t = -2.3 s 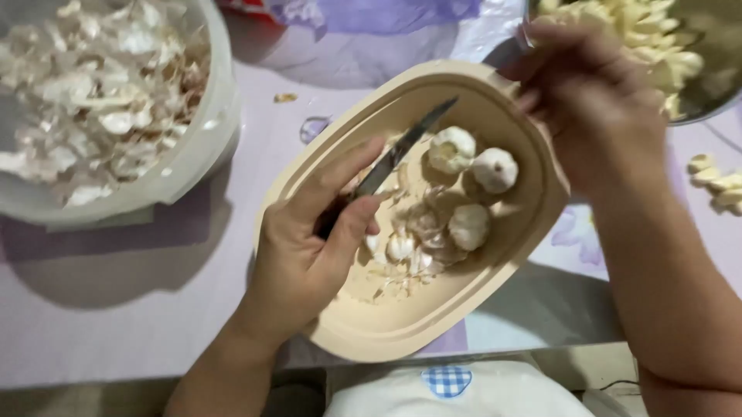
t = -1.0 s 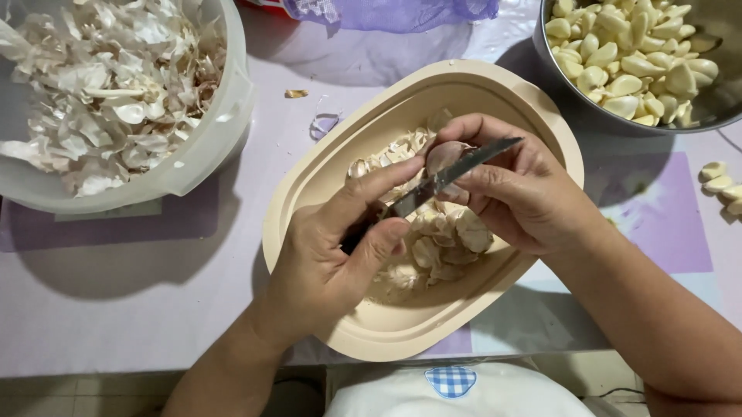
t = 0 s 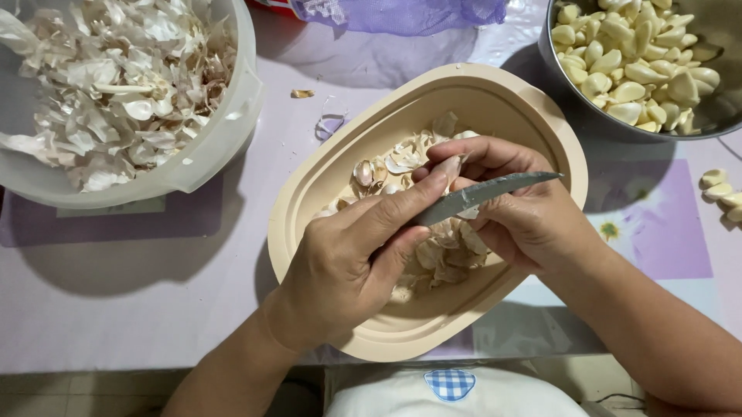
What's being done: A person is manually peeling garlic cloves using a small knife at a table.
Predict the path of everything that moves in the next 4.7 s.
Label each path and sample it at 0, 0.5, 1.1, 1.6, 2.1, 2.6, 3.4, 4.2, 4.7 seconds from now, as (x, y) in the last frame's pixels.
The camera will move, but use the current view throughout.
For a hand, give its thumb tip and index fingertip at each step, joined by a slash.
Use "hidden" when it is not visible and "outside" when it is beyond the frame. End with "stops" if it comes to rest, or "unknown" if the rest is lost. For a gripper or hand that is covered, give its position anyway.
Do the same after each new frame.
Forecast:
small knife with black handle: (450, 206) (443, 200) (398, 166) (315, 135) (395, 173) (444, 208) (432, 200) (377, 149) (423, 172)
plump garlic clove: (450, 176) (450, 176) (440, 207) (448, 207) (445, 183) (455, 177) (448, 186) (459, 175) (445, 181)
left hand: (424, 232)/(441, 176) (413, 228)/(433, 180) (383, 205)/(384, 151) (323, 173)/(307, 115) (384, 211)/(383, 162) (416, 238)/(432, 180) (409, 230)/(428, 190) (370, 198)/(367, 134) (395, 222)/(401, 166)
right hand: (465, 199)/(437, 154) (456, 196)/(437, 160) (458, 205)/(426, 174) (458, 206)/(436, 189) (454, 201)/(438, 166) (474, 197)/(452, 149) (463, 194)/(444, 158) (466, 190)/(458, 155) (446, 203)/(452, 164)

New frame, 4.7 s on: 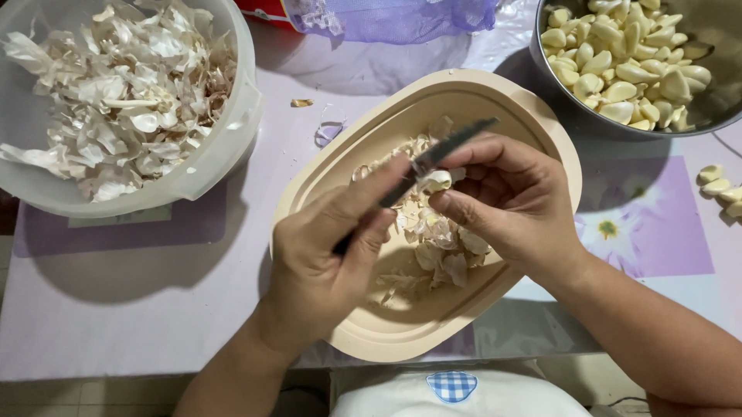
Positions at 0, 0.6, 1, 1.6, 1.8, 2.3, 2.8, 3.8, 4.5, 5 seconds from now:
small knife with black handle: (413, 174) (434, 204) (420, 192) (424, 193) (423, 194) (427, 201) (389, 164) (442, 213) (427, 189) (381, 166)
plump garlic clove: (436, 182) (436, 185) (439, 188) (441, 184) (441, 186) (442, 192) (453, 174) (454, 169) (444, 178) (448, 165)
left hand: (389, 223)/(391, 168) (413, 231)/(421, 174) (405, 232)/(423, 179) (406, 230)/(427, 177) (409, 231)/(430, 177) (413, 232)/(430, 182) (378, 206)/(384, 148) (420, 238)/(433, 176) (403, 224)/(429, 170) (365, 209)/(368, 144)
right hand: (438, 203)/(443, 166) (445, 199)/(441, 167) (435, 208)/(441, 162) (432, 208)/(443, 164) (436, 198)/(451, 171) (435, 203)/(446, 168) (465, 187)/(457, 159) (471, 168)/(439, 144) (460, 180)/(432, 126) (470, 172)/(433, 134)

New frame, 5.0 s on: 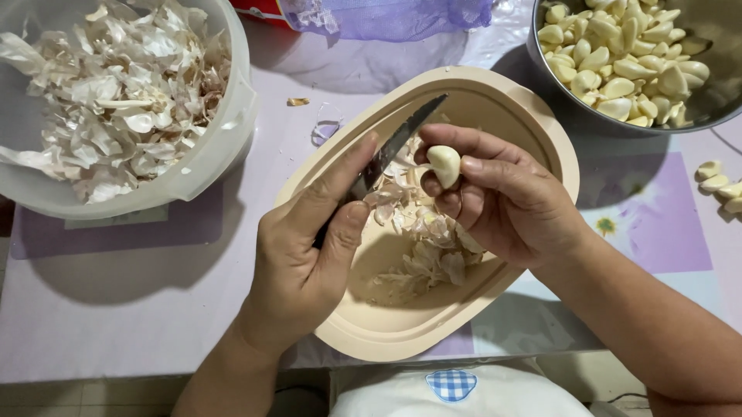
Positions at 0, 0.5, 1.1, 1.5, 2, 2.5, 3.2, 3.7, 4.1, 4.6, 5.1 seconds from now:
small knife with black handle: (376, 167) (412, 201) (427, 200) (411, 191) (423, 204) (392, 180) (393, 179) (393, 179) (406, 184) (388, 185) (407, 197)
plump garlic clove: (444, 164) (439, 165) (443, 172) (438, 179) (446, 173) (441, 170) (472, 208) hidden hidden hidden hidden
left hand: (361, 209)/(362, 144) (390, 236)/(387, 160) (400, 232)/(417, 179) (394, 224)/(412, 170) (401, 234)/(420, 175) (382, 221)/(394, 160) (378, 216)/(386, 165) (385, 209)/(385, 159) (392, 215)/(392, 171) (406, 230)/(390, 162) (406, 231)/(401, 217)
right hand: (466, 171)/(429, 133) (460, 187)/(433, 134) (462, 187)/(429, 147) (454, 182)/(433, 141) (453, 194)/(436, 155) (457, 180)/(437, 142) (420, 206)/(401, 191) (644, 25)/(670, 36) (432, 270)/(402, 256) (417, 241)/(381, 210) (409, 244)/(413, 212)

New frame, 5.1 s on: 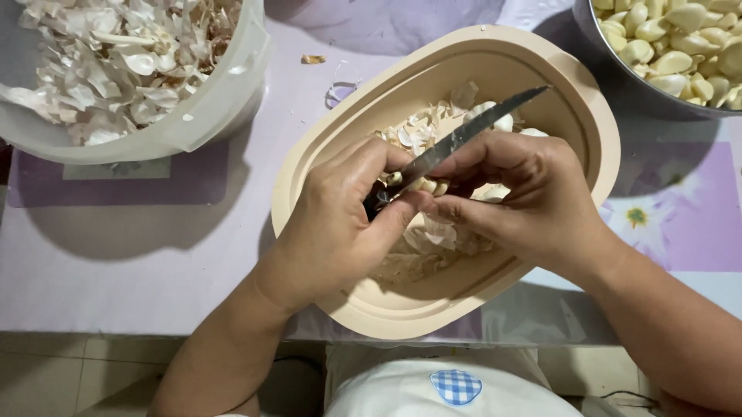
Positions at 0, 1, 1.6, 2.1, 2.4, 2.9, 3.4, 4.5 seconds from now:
small knife with black handle: (431, 159) (462, 169) (471, 169) (443, 157) (421, 119) (455, 171) (457, 166) (396, 121)
slender garlic clove: (429, 185) (466, 153) (469, 151) (471, 150) (480, 132) (463, 148) hidden (489, 133)
left hand: (427, 197)/(423, 181) (436, 199)/(453, 146) (435, 203)/(458, 155) (427, 193)/(453, 144) (407, 174)/(421, 109) (437, 202)/(454, 138) (434, 199)/(453, 145) (386, 173)/(394, 116)
right hand: (428, 213)/(436, 178) (462, 170)/(459, 132) (465, 169)/(467, 140) (467, 176)/(481, 144) (492, 153)/(479, 114) (477, 167)/(466, 135) (467, 169)/(464, 136) (498, 150)/(484, 121)

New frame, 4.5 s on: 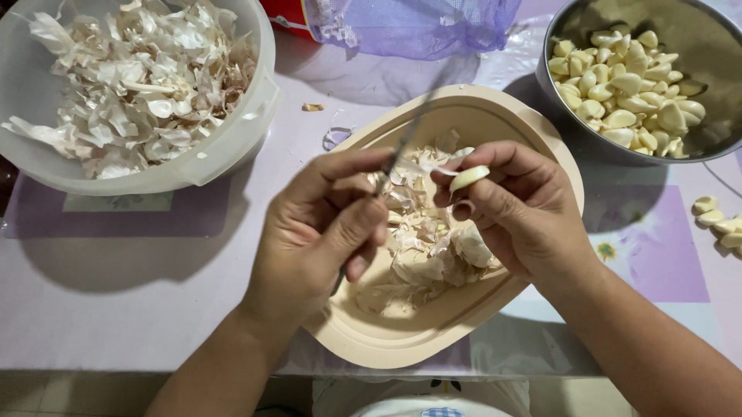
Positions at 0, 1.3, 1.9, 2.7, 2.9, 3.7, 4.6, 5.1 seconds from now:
small knife with black handle: (390, 166) (437, 214) (441, 209) (443, 209) (442, 212) (432, 208) (446, 210) (434, 201)
slender garlic clove: (468, 177) (454, 190) (455, 190) (452, 192) (453, 192) (456, 195) (455, 192) (446, 191)
left hand: (381, 209)/(388, 162) (422, 243)/(440, 192) (428, 240)/(445, 185) (426, 242)/(441, 189) (424, 243)/(440, 188) (419, 239)/(437, 194) (429, 238)/(446, 189) (419, 235)/(437, 188)
right hand: (477, 191)/(464, 167) (460, 210)/(459, 190) (462, 202)/(459, 180) (455, 208)/(454, 179) (460, 206)/(452, 178) (453, 211)/(452, 189) (459, 209)/(457, 171) (459, 210)/(450, 157)

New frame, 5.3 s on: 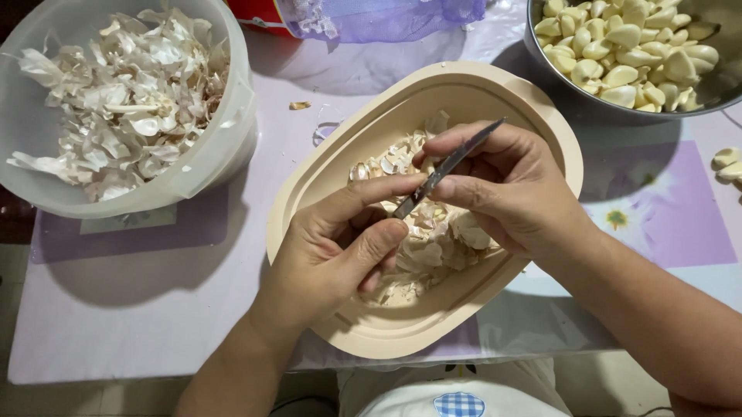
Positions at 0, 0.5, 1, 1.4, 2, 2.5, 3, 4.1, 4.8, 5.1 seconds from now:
small knife with black handle: (419, 195) (367, 184) (415, 193) (409, 187) (386, 197) (379, 160) (380, 166) (383, 176) (380, 166) (386, 173)
slender garlic clove: (430, 180) (435, 177) (426, 176) (428, 177) (435, 164) (558, 47) hidden hidden hidden hidden
small garlic clove with tan skin: hidden hidden hidden hidden hidden hidden hidden (396, 210) (427, 162) (428, 164)
left hand: (405, 232)/(420, 181) (367, 209)/(375, 152) (402, 228)/(418, 174) (397, 221)/(412, 173) (373, 239)/(388, 184) (369, 209)/(376, 155) (376, 202)/(381, 143) (396, 219)/(393, 201) (384, 211)/(381, 200) (383, 205)/(377, 146)
right hand: (440, 193)/(436, 149) (444, 195)/(428, 130) (430, 196)/(434, 130) (430, 193)/(437, 132) (447, 175)/(439, 118) (570, 40)/(576, 26) (443, 199)/(398, 182) (406, 225)/(396, 200) (436, 172)/(432, 147) (438, 173)/(425, 143)

